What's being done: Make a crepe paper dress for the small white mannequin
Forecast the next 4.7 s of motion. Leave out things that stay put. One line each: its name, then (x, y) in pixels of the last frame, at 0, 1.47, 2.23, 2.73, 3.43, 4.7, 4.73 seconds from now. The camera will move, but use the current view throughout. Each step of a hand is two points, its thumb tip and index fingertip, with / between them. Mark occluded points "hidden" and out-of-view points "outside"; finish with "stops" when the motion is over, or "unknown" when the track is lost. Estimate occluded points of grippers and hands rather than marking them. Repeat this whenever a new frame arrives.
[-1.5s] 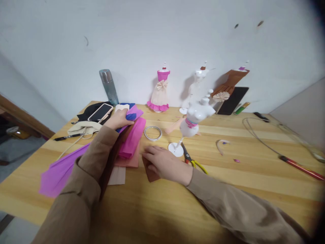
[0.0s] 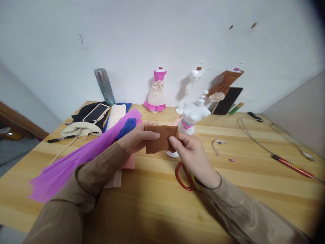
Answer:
brown crepe paper strip: (161, 139) (168, 137) (164, 141) (164, 140) (176, 136) (196, 135) (196, 135)
left hand: (162, 136)/(159, 134) (158, 128)/(155, 127) (159, 135)/(157, 131) (147, 113)/(157, 118) (157, 118)/(148, 121) (157, 135)/(147, 128) (157, 136)/(147, 128)
right hand: (167, 137)/(171, 148) (180, 149)/(178, 144) (167, 153)/(162, 140) (175, 149)/(179, 143) (185, 137)/(189, 132) (217, 130)/(221, 129) (217, 131)/(222, 130)

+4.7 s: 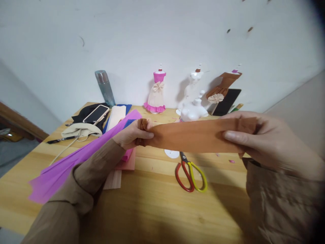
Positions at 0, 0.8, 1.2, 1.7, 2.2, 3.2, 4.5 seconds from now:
brown crepe paper strip: (196, 136) (192, 143) (182, 139) (180, 136) (177, 137) (187, 126) (186, 123)
left hand: (157, 136)/(147, 129) (170, 144)/(162, 138) (162, 136)/(158, 135) (162, 125)/(157, 130) (164, 126)/(154, 126) (170, 114)/(164, 113) (179, 114)/(168, 114)
right hand: (216, 131)/(221, 131) (214, 140)/(221, 147) (201, 141)/(213, 141) (203, 133)/(208, 135) (205, 135)/(211, 140) (224, 121)/(224, 135) (207, 124)/(208, 125)

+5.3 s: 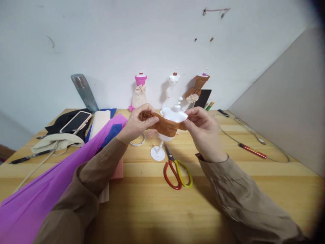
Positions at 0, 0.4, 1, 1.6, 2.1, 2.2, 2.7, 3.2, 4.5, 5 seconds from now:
brown crepe paper strip: (166, 126) (168, 128) (168, 130) (168, 130) (168, 128) (168, 129) (166, 126) (169, 127) (168, 130) (168, 143)
left hand: (162, 118)/(153, 117) (169, 121)/(159, 120) (170, 121)/(160, 118) (167, 121)/(157, 118) (156, 119)/(149, 118) (156, 119)/(149, 118) (157, 115)/(150, 115) (153, 112)/(150, 112) (159, 134)/(155, 121) (162, 140)/(151, 134)
right hand: (180, 119)/(183, 118) (175, 120)/(174, 118) (172, 121)/(173, 122) (175, 121)/(179, 122) (184, 127)/(188, 127) (186, 131)/(190, 131) (188, 128)/(191, 132) (191, 132)/(194, 142) (181, 134)/(191, 147) (174, 146)/(194, 160)

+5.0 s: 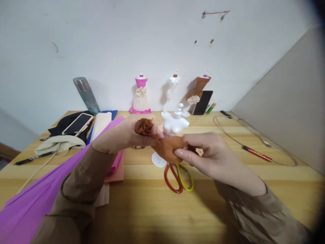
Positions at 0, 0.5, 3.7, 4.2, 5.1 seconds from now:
brown crepe paper strip: (167, 146) (132, 151) (140, 169) (140, 169) (146, 156)
small white mannequin with pink waistband: (172, 131) (167, 134) (164, 123) (163, 125) (163, 129)
folded bright pink crepe paper: (116, 162) (116, 162) hidden (113, 143) (117, 142)
left hand: (160, 143)/(150, 136) (145, 137)/(138, 137) unknown
right hand: (173, 149)/(193, 164) (160, 151)/(167, 151) (157, 136)/(160, 139) unknown

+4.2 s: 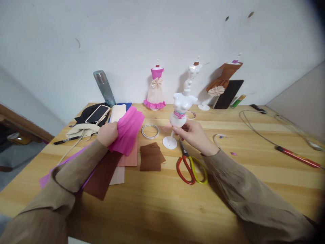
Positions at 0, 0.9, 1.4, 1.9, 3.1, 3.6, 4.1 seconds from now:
brown crepe paper strip: (152, 157) (159, 145) (151, 122) (164, 137) (170, 136) (178, 135) (173, 140)
small white mannequin with pink waistband: (179, 116) (179, 119) (174, 132) (153, 151) stops
left hand: (116, 129)/(118, 130) (163, 148)/(160, 146) (159, 121)/(157, 119) (169, 138)/(168, 136) (172, 132)/(173, 132) (164, 128)/(167, 126) (172, 131)/(166, 133)

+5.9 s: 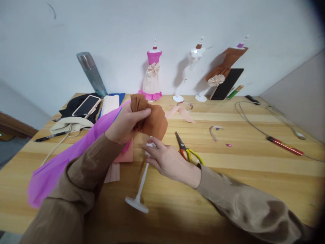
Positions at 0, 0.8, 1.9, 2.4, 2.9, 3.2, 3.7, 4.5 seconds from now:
brown crepe paper strip: (151, 118) (134, 106) (149, 130) (167, 136) (164, 136) (162, 137) (165, 135) (165, 130)
small white mannequin with pink waistband: (151, 144) (163, 137) (163, 139) (160, 143) (158, 146) (167, 148) stops
left hand: (154, 110)/(145, 108) (142, 97)/(136, 94) (155, 125)/(143, 122) (161, 130)/(155, 128) (160, 131)/(157, 128) (159, 130)/(156, 125) (160, 129)/(157, 126) (157, 124)/(153, 122)
right hand: (147, 158)/(143, 149) (169, 147)/(159, 136) (168, 152)/(160, 132) unknown

